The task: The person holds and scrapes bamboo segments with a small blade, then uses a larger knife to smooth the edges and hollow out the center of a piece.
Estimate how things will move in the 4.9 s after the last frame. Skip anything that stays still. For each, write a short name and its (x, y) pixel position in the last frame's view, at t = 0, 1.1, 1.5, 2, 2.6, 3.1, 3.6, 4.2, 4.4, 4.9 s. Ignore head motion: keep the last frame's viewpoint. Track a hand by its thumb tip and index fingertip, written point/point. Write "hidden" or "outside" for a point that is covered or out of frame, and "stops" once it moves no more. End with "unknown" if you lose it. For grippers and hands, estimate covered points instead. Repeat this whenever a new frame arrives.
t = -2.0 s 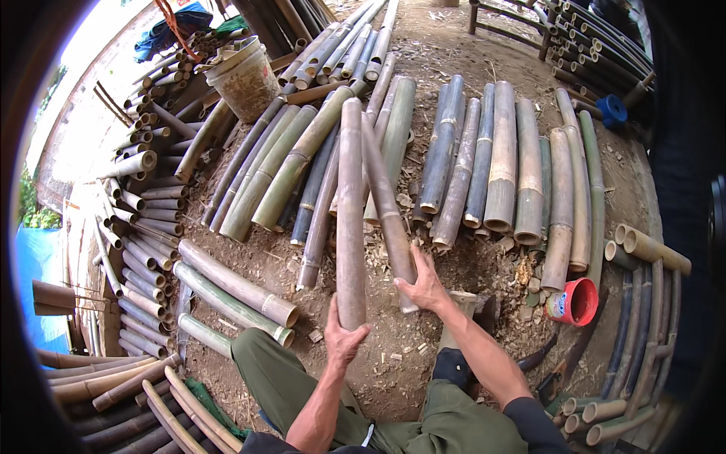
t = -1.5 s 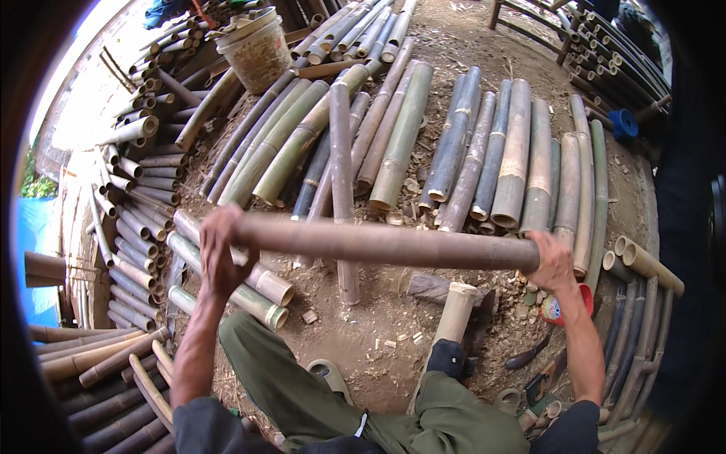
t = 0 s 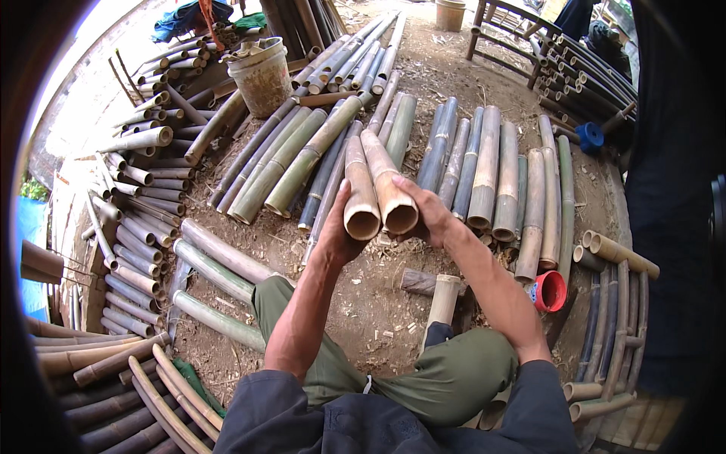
brown bamboo pole: (386, 182) (429, 194) (426, 198) (342, 222) (439, 296) (437, 296) (434, 296) (399, 190) (417, 188) hidden
machete: hidden (463, 315) (459, 324) (503, 326) (520, 309) (521, 313) (510, 325) (526, 312) (518, 316) (452, 241)
left hand: (344, 181)/(374, 188) (453, 227)/(433, 191) (444, 242)/(428, 216) (440, 269)/(409, 221) (473, 333)/(457, 259) (469, 331)/(442, 256) (465, 329)/(435, 255) (456, 250)/(433, 229) (428, 208)/(404, 190) (457, 270)/(453, 274)
right hand: (399, 178)/(384, 201) (471, 337)/(487, 329) (449, 359)/(460, 352) (489, 346)/(493, 341) (508, 337)/(513, 330) (509, 342)/(512, 335) (518, 332)/(520, 327) (535, 337)/(539, 318) (517, 356)/(530, 329) (477, 332)/(511, 322)

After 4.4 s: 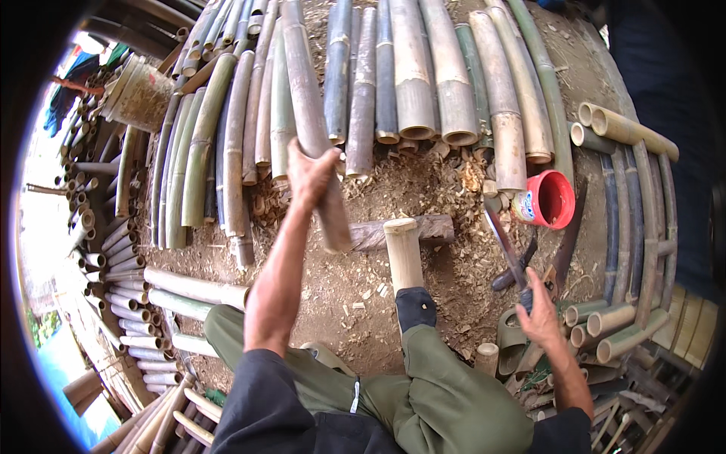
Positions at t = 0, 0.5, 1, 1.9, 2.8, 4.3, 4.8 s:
brown bamboo pole: (311, 125) hidden hidden (306, 168) stops
machete: (509, 252) (379, 178) (292, 192) (356, 234) (355, 236) (361, 282) (358, 281)
wooden club mallet: (485, 360) (485, 360) (482, 368) (568, 228) (502, 194) (501, 214) (441, 261)
left hand: (325, 150)/(291, 140) (392, 225)/(393, 227) (308, 236)/(304, 230) (334, 244)/(310, 247) (333, 246)/(311, 249) (330, 295)/(324, 287) (327, 295)/(321, 286)
right hand: (519, 304)/(530, 265) (453, 294)/(498, 268) (471, 393)/(490, 380) (553, 310)/(550, 260) (513, 193)/(531, 143) (494, 271)/(510, 222) unknown

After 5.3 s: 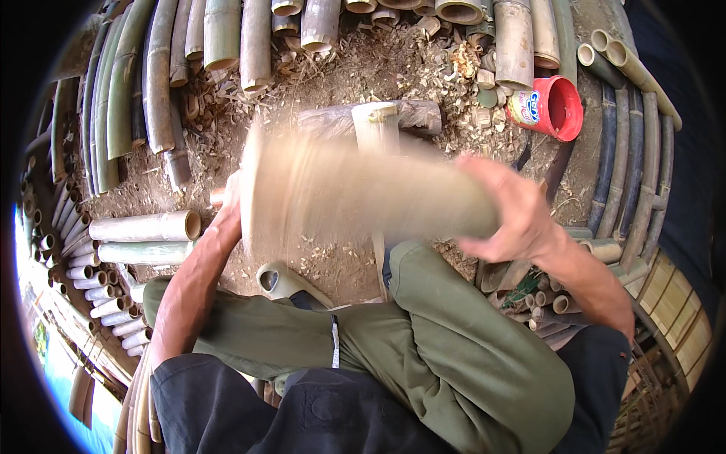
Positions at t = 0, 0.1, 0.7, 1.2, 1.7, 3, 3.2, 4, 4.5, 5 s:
machete: (218, 196) (316, 174) (315, 167) (320, 165) (318, 160) (343, 186) (324, 172) (310, 119) (318, 118) (307, 122)
wooden club mallet: (369, 195) (404, 269) (391, 250) (412, 272) (430, 194) (427, 250) (474, 199) (563, 92) (573, 81) (399, 116)
left hand: (279, 192)/(272, 185) (277, 187)/(271, 181) (273, 185)/(269, 183) (275, 180)/(269, 177) (277, 175)/(272, 174) (313, 213)/(288, 199) (298, 190)/(275, 173) (276, 128)/(245, 138) (283, 130)/(247, 144) (285, 133)/(251, 145)
right hand: (463, 219)/(465, 161) (451, 212)/(433, 193) (449, 227)/(428, 211) (455, 218)/(439, 189) (466, 216)/(451, 176) (480, 268)/(488, 223) (492, 266)/(512, 218) (504, 170)/(545, 104) (475, 124)/(517, 60) (450, 169)/(469, 113)

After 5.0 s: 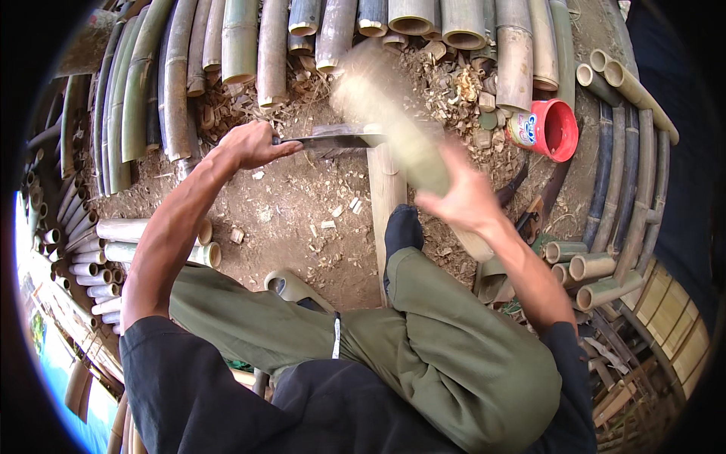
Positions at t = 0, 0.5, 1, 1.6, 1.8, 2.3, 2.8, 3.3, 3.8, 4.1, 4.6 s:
machete: (318, 141) (318, 145) (316, 169) (324, 190) (305, 190) (321, 176) (323, 171) (320, 133) (314, 191) (286, 131) (291, 126)
wooden club mallet: (403, 142) (571, 125) (522, 147) (483, 138) (410, 180) (418, 268) (431, 194) (450, 186) (472, 188) (413, 234) (413, 234)
small curved carving knife: (510, 187) (510, 187) (510, 187) (510, 187) (510, 187) (510, 187) (510, 187) (510, 187) (510, 187) (510, 187) (590, 201)
left hand: (297, 151)/(264, 160) (290, 144)/(260, 143) (293, 185)/(277, 178) (288, 207)/(281, 197) (285, 202)/(278, 194) (284, 188)/(276, 184) (293, 181)/(280, 172) (291, 142)/(266, 151) (289, 185)/(268, 180) (266, 165)/(251, 153) (354, 178)/(344, 178)
right hand: (447, 191)/(466, 140) (534, 170)/(555, 130) (491, 218)/(512, 174) (478, 217)/(504, 156) (457, 236)/(466, 176) (446, 214)/(426, 205) (469, 213)/(451, 169) (471, 255)/(492, 195) (451, 238)/(481, 202) (472, 217)/(487, 215) (520, 213)/(525, 206)

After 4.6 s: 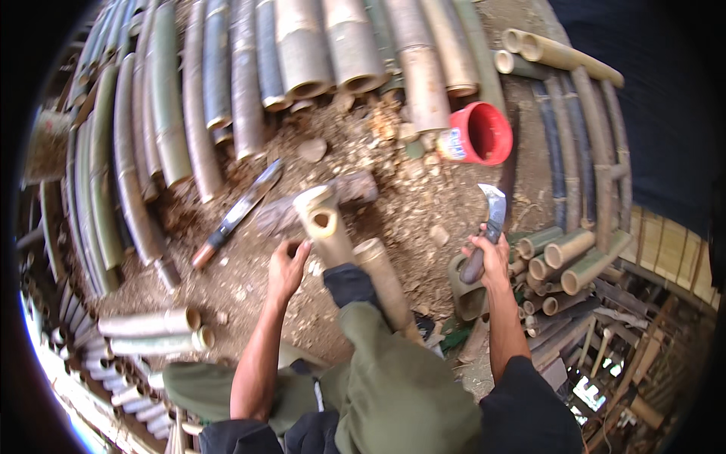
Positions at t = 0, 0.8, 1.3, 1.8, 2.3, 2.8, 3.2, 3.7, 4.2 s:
small curved carving knife: (485, 233) (458, 122) (325, 203) (329, 148) (312, 230) (272, 194) (303, 216) (285, 247) (286, 244)
left hand: (307, 245)/(300, 245) (396, 289)/(391, 266) (361, 231)/(363, 254) (318, 216)/(341, 207) (335, 249)/(341, 272) (331, 227)/(342, 236) (377, 290)/(363, 256) (280, 288)/(272, 275) (282, 286)/(274, 280)
right hand: (477, 229)/(482, 219) (503, 177)/(494, 160) (370, 260)/(363, 239) (353, 231)/(353, 222) (342, 275)/(344, 257) (359, 241)/(355, 230) (354, 243)/(359, 240) (297, 239)/(289, 256) (293, 239)/(287, 261)

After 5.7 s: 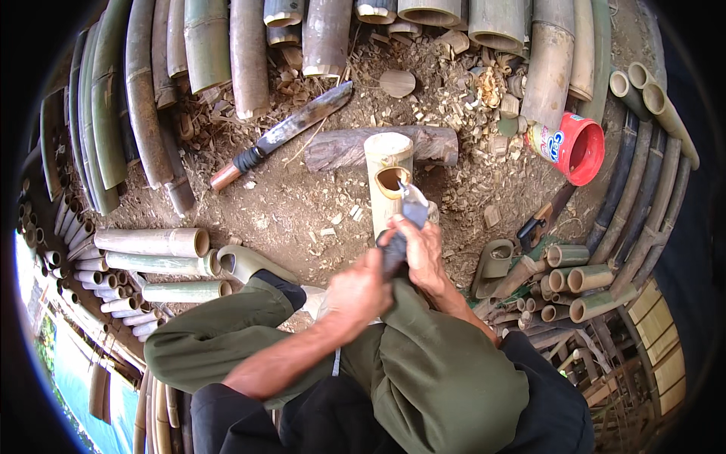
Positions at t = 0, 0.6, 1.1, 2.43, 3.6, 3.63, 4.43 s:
small curved carving knife: (403, 229) (383, 233) (355, 215) (389, 233) (423, 190) (421, 190) (390, 214)
left hand: (381, 279)/(375, 259) (347, 270)/(347, 246) (341, 244)/(334, 229) (373, 286)/(343, 267) (424, 184)/(436, 203) (421, 181)/(437, 199) (393, 211)/(394, 235)
right hand: (398, 215)/(389, 221) (382, 216)/(373, 220) (351, 208)/(347, 219) (396, 222)/(372, 219) (443, 209)/(441, 200) (443, 208)/(441, 199) (387, 239)/(397, 227)

